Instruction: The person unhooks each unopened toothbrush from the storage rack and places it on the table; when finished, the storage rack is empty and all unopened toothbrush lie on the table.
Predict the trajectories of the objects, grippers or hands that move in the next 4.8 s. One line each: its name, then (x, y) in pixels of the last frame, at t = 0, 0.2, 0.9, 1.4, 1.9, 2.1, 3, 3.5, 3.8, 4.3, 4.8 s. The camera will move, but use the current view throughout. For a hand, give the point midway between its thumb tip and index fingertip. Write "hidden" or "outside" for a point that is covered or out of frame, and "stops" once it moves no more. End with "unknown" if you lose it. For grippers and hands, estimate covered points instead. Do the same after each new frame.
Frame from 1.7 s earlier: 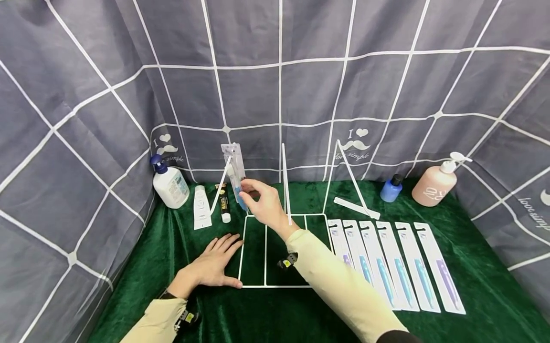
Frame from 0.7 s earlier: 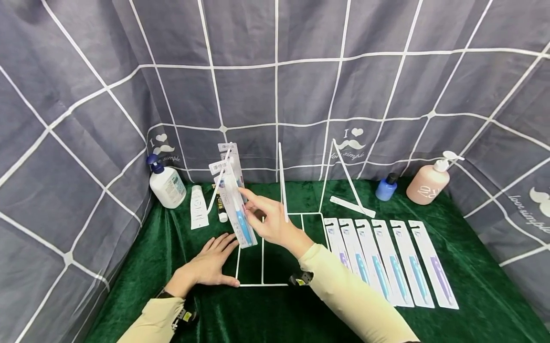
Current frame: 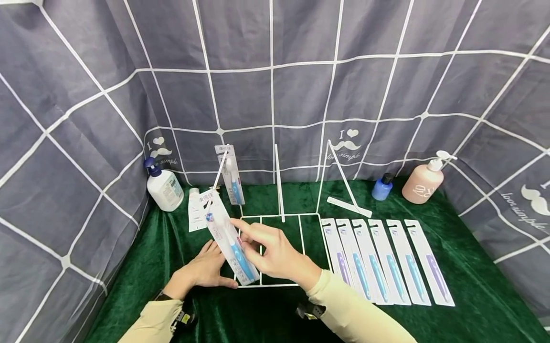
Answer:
packaged blue toothbrush: (229, 237) (223, 249) (279, 232) (386, 202) (441, 209) (449, 221) (452, 254) stops
right hand: (240, 233) (238, 244) (296, 231) (403, 206) (457, 207) (462, 214) (461, 244) (460, 249) (461, 251) (451, 232) (401, 210)

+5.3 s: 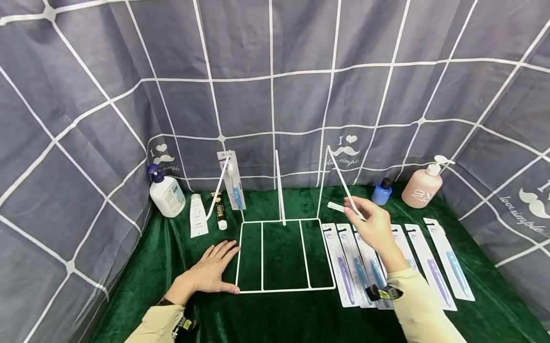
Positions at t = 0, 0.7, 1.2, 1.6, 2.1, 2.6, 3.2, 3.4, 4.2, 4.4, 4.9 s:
packaged blue toothbrush: (233, 180) (233, 180) (233, 180) (233, 180) (233, 180) (232, 185) (235, 191) (234, 197) (229, 226) (226, 236) (218, 266)
right hand: (349, 205) (289, 196) (262, 186) (248, 180) (241, 185) (243, 183) (244, 188) (243, 194) (239, 223) (237, 233) (229, 261)

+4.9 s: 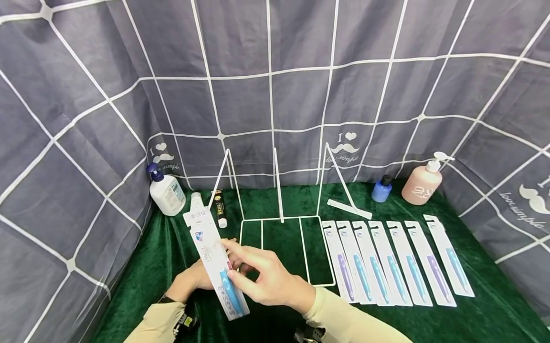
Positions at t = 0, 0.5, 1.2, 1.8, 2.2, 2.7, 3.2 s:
packaged blue toothbrush: (217, 263) (225, 254) (359, 192) (434, 192) (454, 204) (465, 225) hidden
right hand: (228, 258) (242, 252) (377, 196) (452, 191) (470, 199) (479, 216) unknown

